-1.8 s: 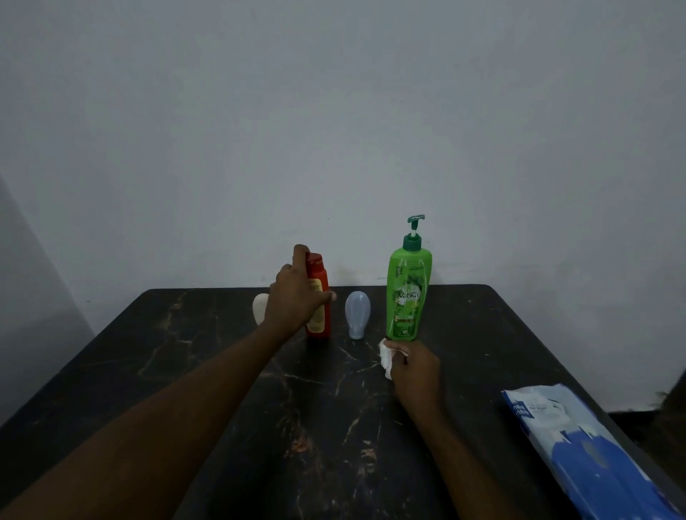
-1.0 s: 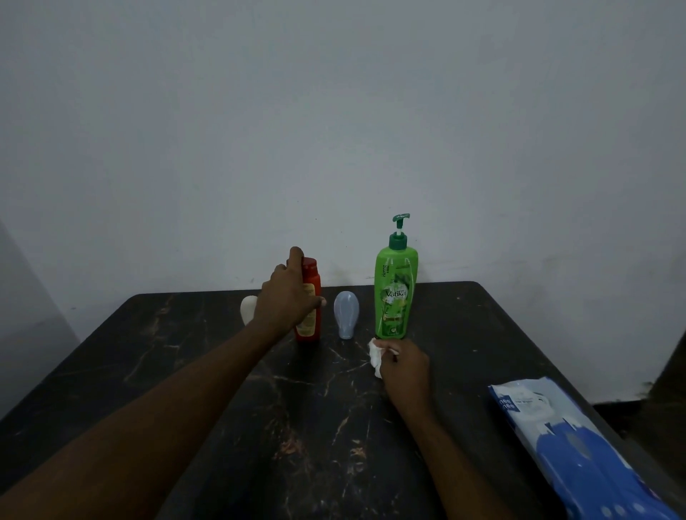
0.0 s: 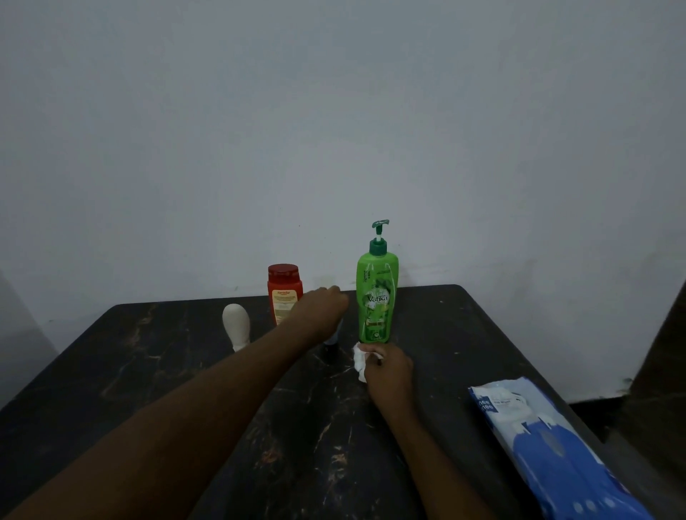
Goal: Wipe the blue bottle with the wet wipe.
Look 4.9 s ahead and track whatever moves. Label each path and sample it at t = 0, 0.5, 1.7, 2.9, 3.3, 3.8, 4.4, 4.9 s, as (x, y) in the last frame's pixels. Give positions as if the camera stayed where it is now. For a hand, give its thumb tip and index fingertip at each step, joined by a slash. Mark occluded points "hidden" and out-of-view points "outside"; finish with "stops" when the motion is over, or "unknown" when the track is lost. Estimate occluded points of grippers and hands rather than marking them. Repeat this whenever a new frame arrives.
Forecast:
small blue bottle: (333, 327) (318, 387) outside outside outside stops
crumpled white wet wipe: (360, 361) (382, 358) (393, 507) outside outside outside outside outside
left hand: (328, 325)/(337, 306) (308, 378)/(305, 371) outside/(327, 476) outside outside outside outside outside
right hand: (376, 359)/(363, 349) (389, 356)/(383, 340) (394, 491)/(384, 482) outside outside/(369, 514) (384, 513)/(383, 509) outside outside

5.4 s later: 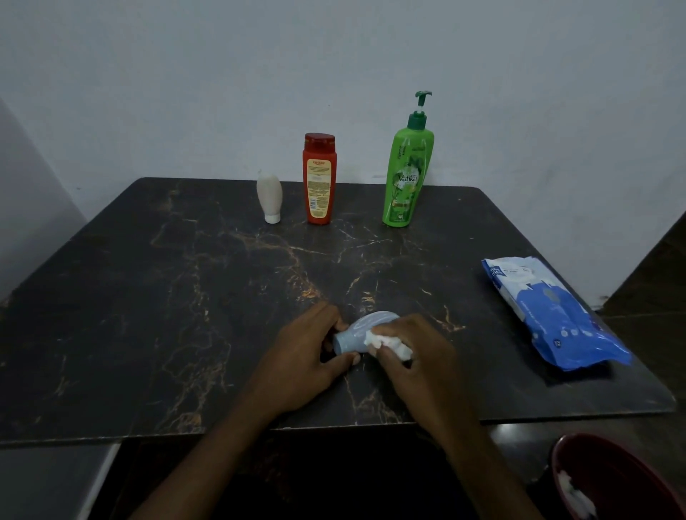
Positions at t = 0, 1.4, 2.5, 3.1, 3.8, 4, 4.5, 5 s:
crumpled white wet wipe: (387, 343) (386, 331) (392, 327) (413, 321) (405, 339) (381, 348) (410, 329) (420, 327)
left hand: (359, 356)/(345, 337) (349, 352)/(345, 340) (343, 348)/(347, 340) (341, 348)/(346, 337) (347, 359)/(356, 337) (360, 353)/(357, 330) (359, 355)/(357, 324) (355, 356)/(350, 330)
right hand: (378, 341)/(374, 329) (380, 325)/(379, 317) (384, 321)/(385, 320) (410, 319)/(411, 316) (399, 334)/(398, 325) (376, 345)/(370, 339) (404, 323)/(403, 318) (416, 324)/(419, 317)

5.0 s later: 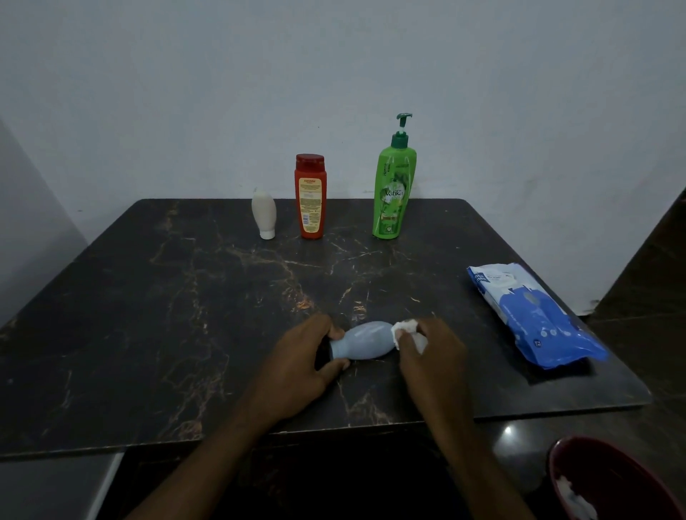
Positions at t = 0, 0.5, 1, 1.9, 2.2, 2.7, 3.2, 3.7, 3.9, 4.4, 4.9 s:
small blue bottle: (364, 340) (363, 340) (364, 341) (353, 340) (362, 337) (342, 335) (354, 334) (342, 332) (349, 326) (340, 311) (326, 292)
crumpled white wet wipe: (407, 332) (400, 331) (399, 324) (350, 323) (385, 324) (340, 334) (381, 326) (348, 333) (368, 310) (376, 295) (336, 310)
left hand: (346, 362)/(341, 337) (345, 363)/(340, 340) (346, 362)/(342, 340) (335, 355)/(340, 345) (340, 356)/(348, 339) (342, 345)/(337, 329) (342, 352)/(338, 329) (333, 344)/(338, 326) (324, 336)/(336, 315) (319, 321)/(324, 308) (312, 311)/(319, 316)
right hand: (404, 330)/(406, 323) (395, 328)/(395, 325) (393, 319)/(398, 317) (364, 339)/(352, 314) (434, 334)/(433, 314) (335, 335)/(330, 323) (391, 321)/(376, 315) (357, 331)/(341, 318) (371, 310)/(362, 302) (379, 300)/(382, 285) (341, 310)/(339, 301)

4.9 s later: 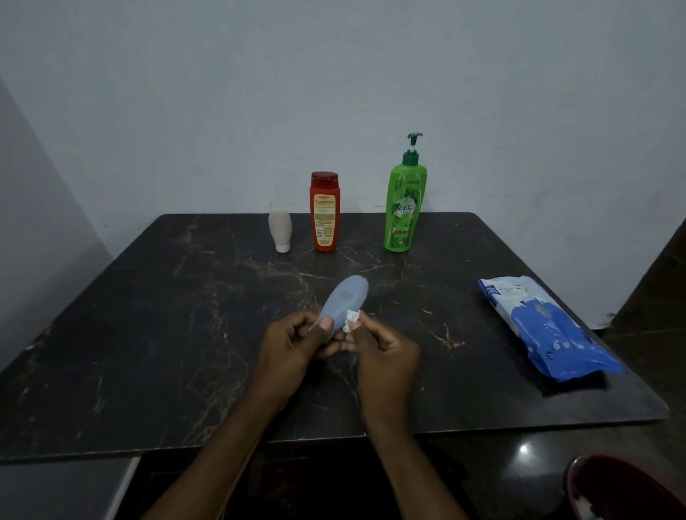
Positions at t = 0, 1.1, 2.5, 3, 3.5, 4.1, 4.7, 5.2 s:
small blue bottle: (342, 303) (331, 321) (340, 345) (342, 339) (351, 350) (357, 359) (359, 368) (358, 365)
crumpled white wet wipe: (352, 321) (360, 333) (365, 344) (376, 332) (376, 336) (380, 351) (382, 364) (379, 363)
left hand: (328, 321)/(334, 326) (346, 328)/(335, 309) (345, 335)/(332, 338) (355, 348)/(360, 347) (367, 356)/(374, 337) (370, 372)/(364, 351) (375, 382)/(358, 364) (372, 375)/(356, 360)
right hand: (356, 321)/(355, 312) (359, 325)/(351, 324) (375, 347)/(364, 338) (378, 336)/(378, 318) (407, 335)/(385, 330) (394, 349)/(382, 341) (394, 362)/(380, 356) (392, 365)/(383, 364)

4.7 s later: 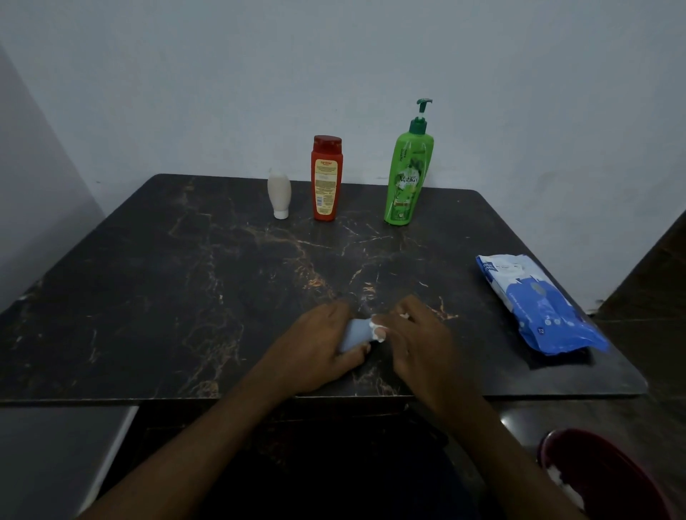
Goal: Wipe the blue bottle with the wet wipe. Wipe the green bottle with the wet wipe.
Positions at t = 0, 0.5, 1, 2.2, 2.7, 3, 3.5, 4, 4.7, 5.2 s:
small blue bottle: (354, 333) (353, 330) (357, 326) (346, 319) (346, 318) (347, 319) (353, 306) (366, 206) (369, 198) (370, 197)
crumpled white wet wipe: (376, 330) (373, 329) (379, 309) (383, 319) (386, 317) (386, 318) (406, 301) (411, 236) (415, 229) (416, 228)
left hand: (369, 347)/(353, 330) (366, 341)/(351, 326) (364, 336)/(353, 324) (363, 329)/(357, 324) (363, 329)/(355, 322) (364, 330)/(356, 325) (351, 324)/(350, 308) (362, 204)/(364, 184) (364, 189)/(371, 179) (371, 193)/(376, 168)
right hand: (389, 329)/(375, 323) (386, 332)/(378, 331) (391, 309)/(374, 309) (378, 310)/(375, 308) (377, 313)/(380, 312) (378, 313)/(376, 311) (406, 298)/(404, 295) (415, 233)/(414, 235) (418, 223)/(417, 223) (418, 223)/(418, 223)

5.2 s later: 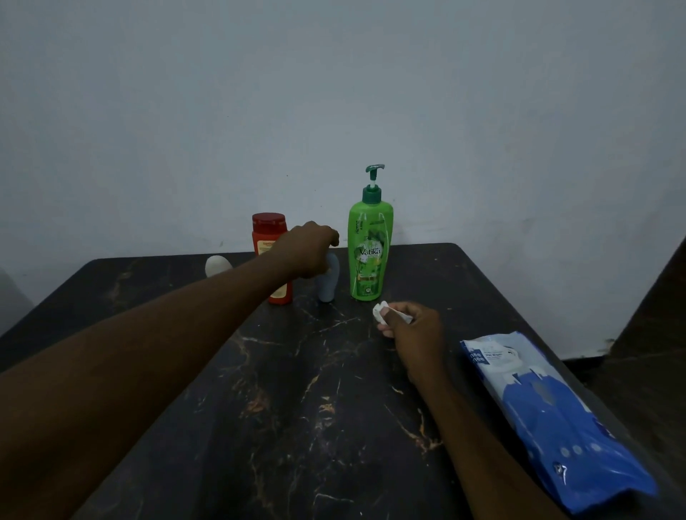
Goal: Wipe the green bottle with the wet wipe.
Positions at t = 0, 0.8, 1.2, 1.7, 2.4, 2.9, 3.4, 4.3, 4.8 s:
green pump bottle: (369, 248) (368, 250) (338, 304) (331, 441) (330, 438) (333, 436) (334, 440) (354, 438) (344, 440)
crumpled white wet wipe: (383, 312) (386, 311) (422, 343) (433, 458) (289, 500) (332, 470) (287, 480) (275, 493) (401, 448)
left hand: (328, 269)/(333, 239) (383, 225)/(363, 217) (319, 271)/(305, 262) (257, 427)/(267, 414) (243, 446)/(265, 430) (246, 452)/(266, 434) (249, 452)/(247, 445) (276, 482)/(278, 458) (258, 469)/(268, 462)
right hand: (385, 306)/(385, 306) (389, 306)/(389, 304) (429, 341)/(429, 337) (439, 468)/(447, 438) (300, 512)/(294, 488) (344, 482)/(337, 458) (297, 481)/(291, 465) (285, 501)/(280, 483) (405, 452)/(408, 438)

